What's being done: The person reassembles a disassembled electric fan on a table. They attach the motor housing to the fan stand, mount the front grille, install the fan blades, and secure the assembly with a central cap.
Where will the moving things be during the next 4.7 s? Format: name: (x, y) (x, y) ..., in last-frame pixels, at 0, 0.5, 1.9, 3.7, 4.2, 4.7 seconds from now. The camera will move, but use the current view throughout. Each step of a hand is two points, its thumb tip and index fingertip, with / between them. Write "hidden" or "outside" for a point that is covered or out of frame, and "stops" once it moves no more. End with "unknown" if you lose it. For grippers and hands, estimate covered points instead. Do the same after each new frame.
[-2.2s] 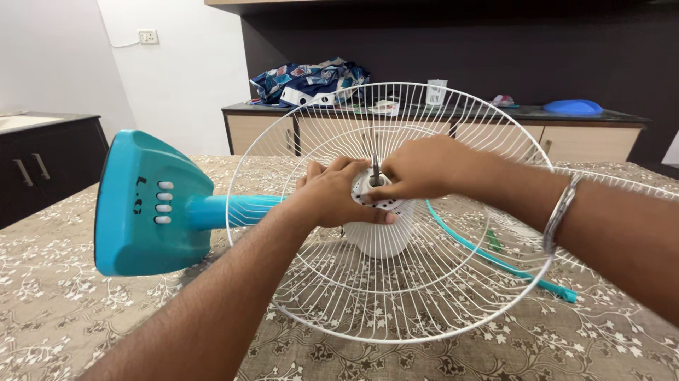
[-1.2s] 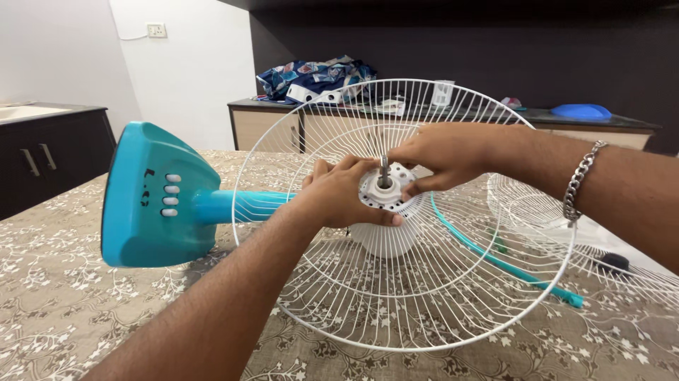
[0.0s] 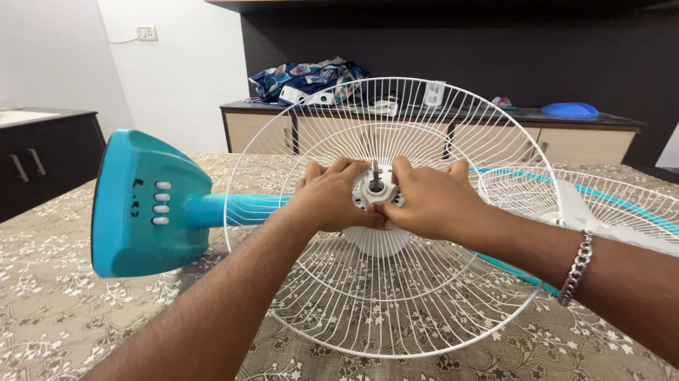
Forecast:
teal table fan with white rear grille: (258, 210) (258, 200) (272, 202) (275, 210) (288, 205) (274, 207)
white plastic lock nut: (377, 189) (376, 187) (367, 185) (406, 183) stops
left hand: (392, 236)/(365, 166) (393, 232)/(364, 163) (195, 192)/(233, 186) (217, 242)/(243, 235) (227, 234)/(252, 226) (215, 236)/(241, 229)
right hand: (380, 212)/(398, 194) (370, 179)/(381, 168) (364, 177)/(365, 170) unknown

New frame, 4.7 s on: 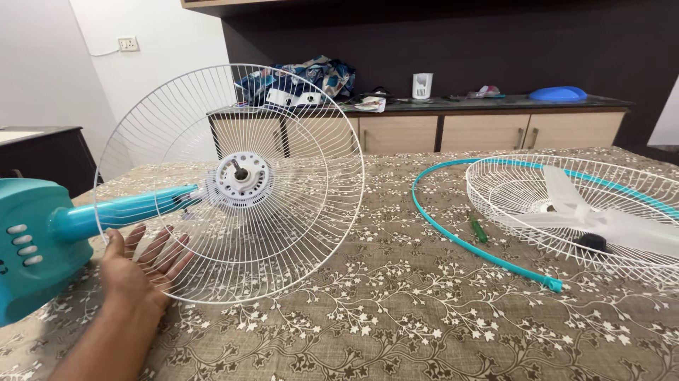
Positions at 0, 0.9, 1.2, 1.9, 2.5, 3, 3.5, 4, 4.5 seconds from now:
teal table fan with white rear grille: (154, 204) (173, 196) (179, 193) (146, 203) stops
translucent white three-blade propeller: (575, 216) (515, 197) (519, 194) (477, 23) (283, 164) (274, 159) (276, 168) stops
left hand: (109, 235)/(147, 227) (137, 223)/(174, 222) (120, 225)/(167, 224) (174, 132)/(190, 124) (259, 166)/(263, 174) (258, 162)/(259, 163) (265, 169)/(259, 173) (224, 170)/(206, 177) (229, 167)/(212, 163)

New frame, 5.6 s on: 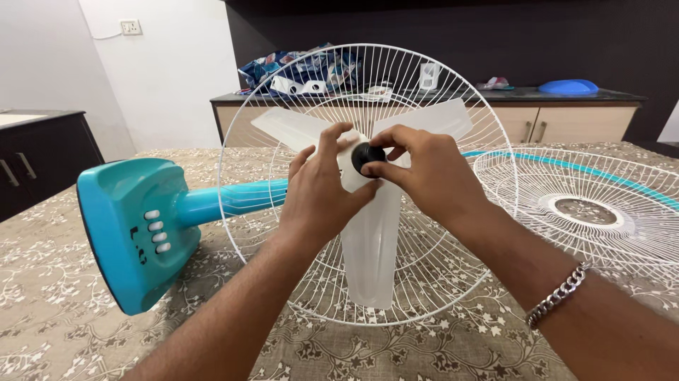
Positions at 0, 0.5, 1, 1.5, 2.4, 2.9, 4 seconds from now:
left hand: (374, 186)/(346, 126) (379, 184)/(349, 115) (388, 177)/(375, 150) (392, 177)/(359, 155) (383, 177)/(363, 148) (376, 179)/(353, 155) (375, 180)/(359, 155)
right hand: (368, 172)/(373, 149) (372, 163)/(378, 141) (419, 158)/(428, 134) (395, 230)/(399, 230) (398, 183)/(411, 147) (399, 170)/(420, 161) (377, 203)/(408, 171)

